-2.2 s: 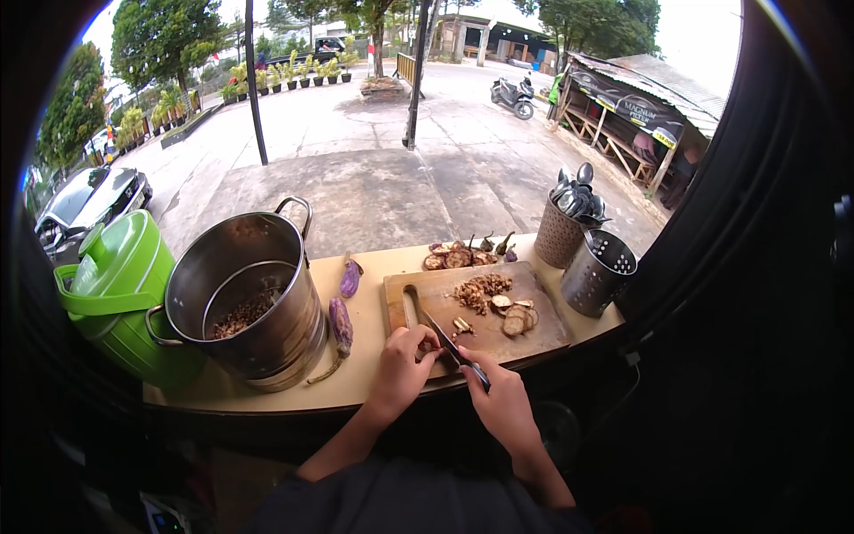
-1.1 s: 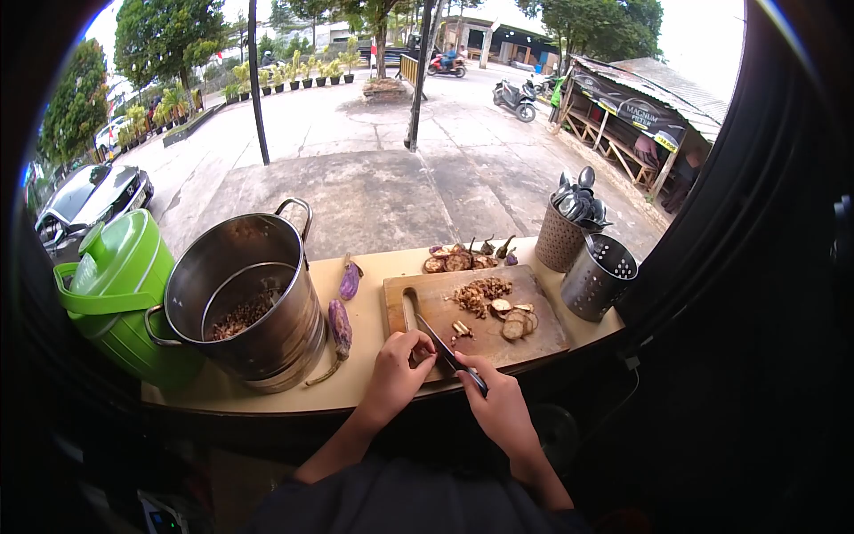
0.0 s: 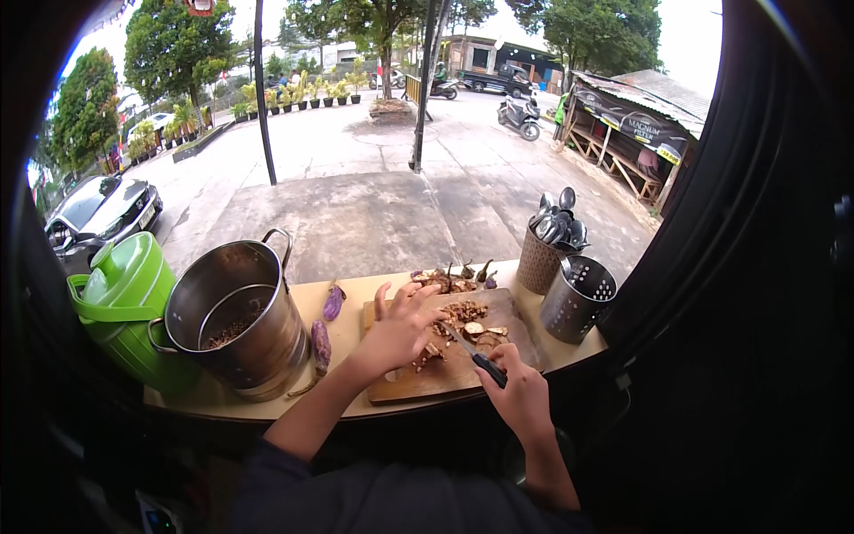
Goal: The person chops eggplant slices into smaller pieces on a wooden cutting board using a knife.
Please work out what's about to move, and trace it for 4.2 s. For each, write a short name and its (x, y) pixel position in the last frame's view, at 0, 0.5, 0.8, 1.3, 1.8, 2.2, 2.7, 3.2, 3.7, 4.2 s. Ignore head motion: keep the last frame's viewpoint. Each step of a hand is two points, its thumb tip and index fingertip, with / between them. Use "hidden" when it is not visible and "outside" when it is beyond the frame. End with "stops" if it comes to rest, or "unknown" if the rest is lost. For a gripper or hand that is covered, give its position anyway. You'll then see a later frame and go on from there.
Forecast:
black-handled kitchen knife: (474, 354) (493, 376) (488, 378) (491, 377) (490, 382) (488, 384) (459, 380) (477, 378) (471, 385) (473, 386)
left hand: (423, 332)/(441, 319) (427, 348)/(431, 341) (429, 352)/(426, 344) (433, 354)/(435, 341) (436, 351)/(436, 343) (435, 351)/(434, 343) (433, 342)/(431, 334) (432, 355)/(424, 345) (434, 362)/(427, 354) (436, 361)/(428, 354)
right hand: (478, 368)/(496, 358) (500, 387)/(514, 375) (496, 392)/(506, 380) (499, 395)/(508, 384) (500, 399)/(509, 388) (499, 404)/(509, 392) (469, 392)/(475, 377) (490, 394)/(490, 374) (482, 401)/(481, 383) (483, 402)/(483, 385)

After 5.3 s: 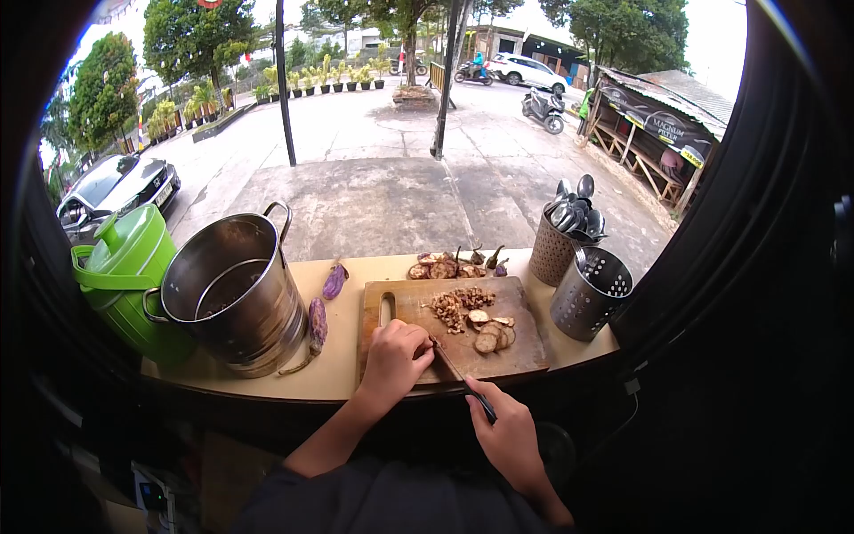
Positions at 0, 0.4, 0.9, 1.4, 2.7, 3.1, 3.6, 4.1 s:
black-handled kitchen knife: (463, 380) (458, 375) (464, 374) (457, 373) (455, 355) stops
left hand: (430, 350)/(425, 347) (429, 351)/(424, 347) (429, 351)/(425, 339) (425, 348)/(420, 341) (424, 349)/(419, 339) (425, 345)/(421, 338) (425, 346)/(422, 340) (434, 351)/(429, 330)
right hand: (470, 398)/(472, 381) (461, 386)/(461, 368) (469, 391)/(471, 370) (460, 389)/(461, 371) (460, 372)/(462, 353) unknown

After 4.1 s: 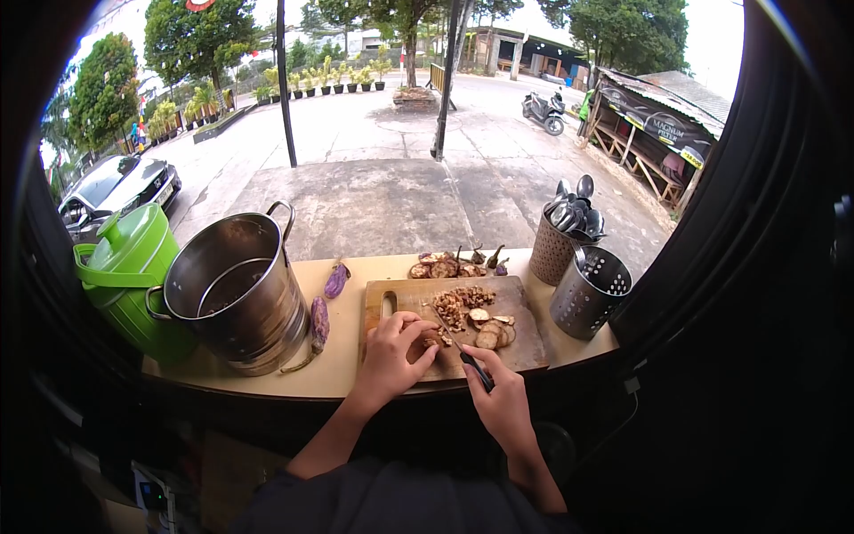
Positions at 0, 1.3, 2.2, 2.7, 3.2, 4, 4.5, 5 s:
black-handled kitchen knife: (460, 352) (451, 367) (450, 351) (446, 361) (446, 357) (443, 349) (440, 358) (441, 350)
bunch of eggplant strips: (430, 340) (423, 343) (420, 342) stops
left hand: (435, 349)/(430, 328) (419, 347)/(413, 342) (421, 346)/(415, 343) (420, 347)/(414, 344) stops
right hand: (466, 368)/(467, 346) (458, 386)/(460, 366) (458, 370)/(460, 352) (451, 377)/(453, 359) (454, 374)/(456, 355) (450, 365)/(451, 348) stops

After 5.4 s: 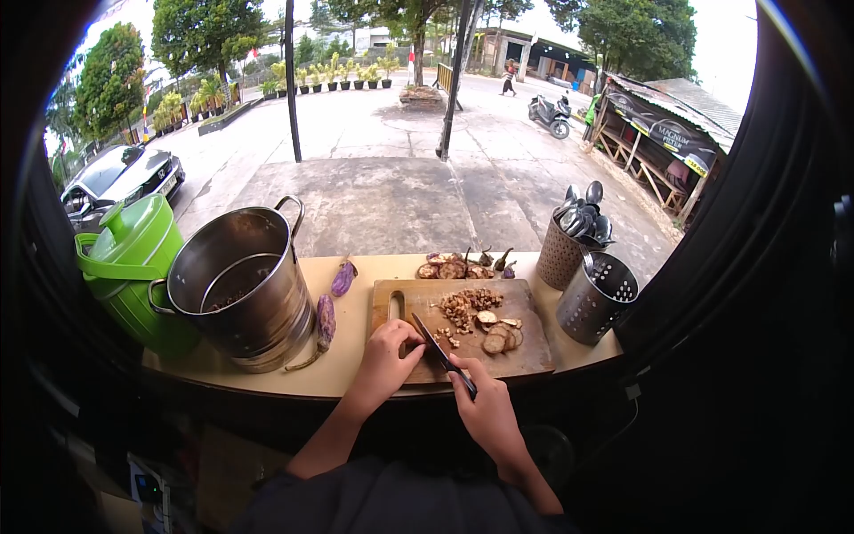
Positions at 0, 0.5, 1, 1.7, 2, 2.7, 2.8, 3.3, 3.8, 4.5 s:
black-handled kitchen knife: (447, 359) (459, 353) (472, 366) (546, 384) (543, 382) (483, 344) (482, 356) (470, 377) (462, 375) (454, 368)
bunch of eggplant strips: (420, 344) (430, 339) (437, 337) hidden hidden hidden hidden hidden hidden hidden
round eggplant slice: hidden hidden hidden (494, 340) (479, 332) (430, 350) stops
left hand: (421, 348)/(415, 342) (419, 341)/(422, 331) (430, 348)/(440, 328) (501, 354)/(491, 330) (479, 338)/(472, 330) (425, 347)/(418, 340) (430, 346)/(421, 336) (436, 361)/(429, 343) stops
right hand: (452, 374)/(454, 356) (463, 371)/(477, 356) (477, 386)/(496, 377) (547, 401)/(559, 394) (545, 403)/(558, 393) (492, 366)/(501, 352) (490, 376)/(499, 360) (479, 401)/(479, 378) (471, 402)/(470, 380) (463, 393)/(459, 369)

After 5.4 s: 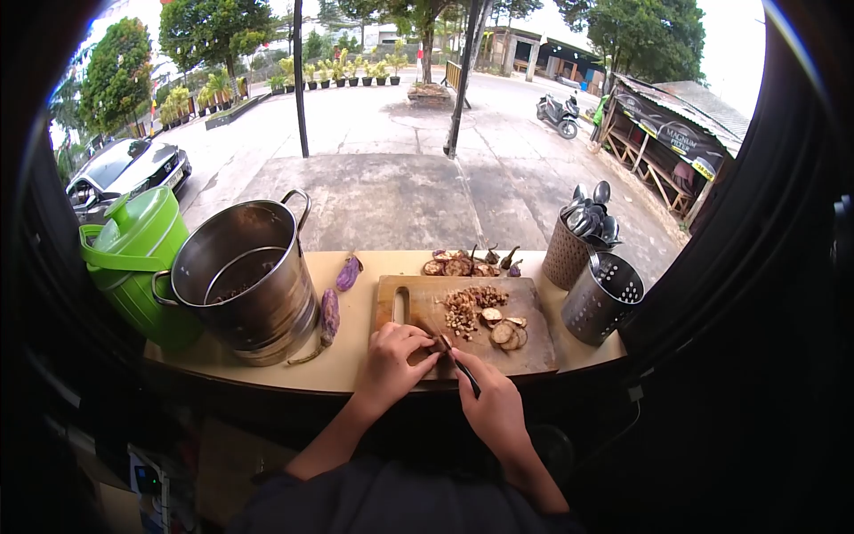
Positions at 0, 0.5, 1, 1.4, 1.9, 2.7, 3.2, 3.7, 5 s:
black-handled kitchen knife: (451, 356) (457, 371) (448, 361) (451, 364) (439, 354) (443, 362) (431, 350) (436, 354) (474, 355)
right hand: (459, 376)/(457, 352) (464, 394)/(462, 370) (454, 386)/(452, 364) (457, 383)/(455, 359) (446, 378)/(445, 356) (449, 382)/(449, 357) (436, 371)/(436, 347) (443, 377)/(444, 356) (479, 381)/(484, 361)

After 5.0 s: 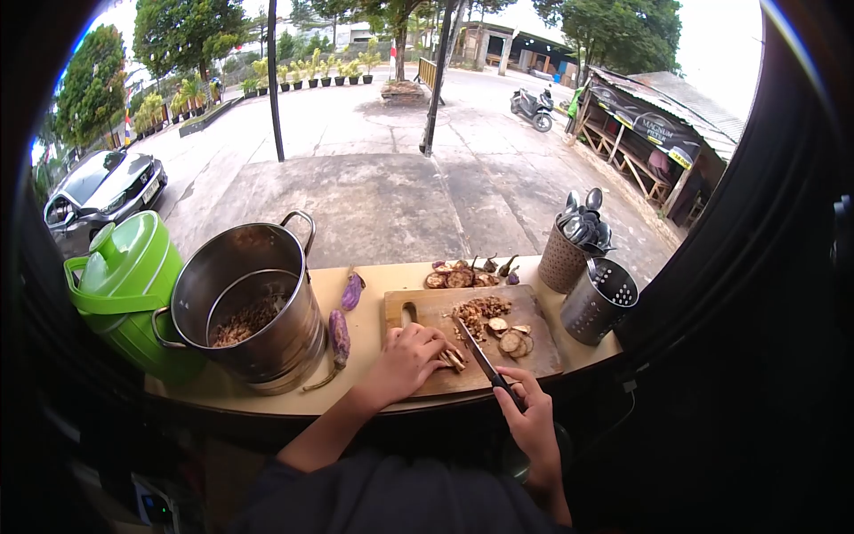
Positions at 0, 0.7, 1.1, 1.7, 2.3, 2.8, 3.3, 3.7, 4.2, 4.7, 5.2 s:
black-handled kitchen knife: (490, 367) (492, 379) (488, 380) (476, 385) (459, 373) (467, 388) (458, 369) (463, 384) (456, 365) (452, 377) (459, 370)
round eggplant slice: (451, 358) (446, 362) (441, 363) (440, 363) (437, 364) stops
left hand: (443, 368)/(447, 349) (445, 372)/(437, 358) (443, 374)/(433, 357) (442, 370)/(436, 359) (442, 370)/(436, 360) (439, 370)/(433, 360) stops
right hand: (496, 390)/(499, 371) (499, 399)/(503, 380) (496, 400)/(499, 378) (482, 405)/(483, 382) (467, 392)/(467, 372) (475, 409)/(476, 388) (465, 390)/(465, 368) (470, 404)/(470, 383) (459, 385)/(458, 361) (457, 395)/(457, 374) (465, 390)/(465, 365)

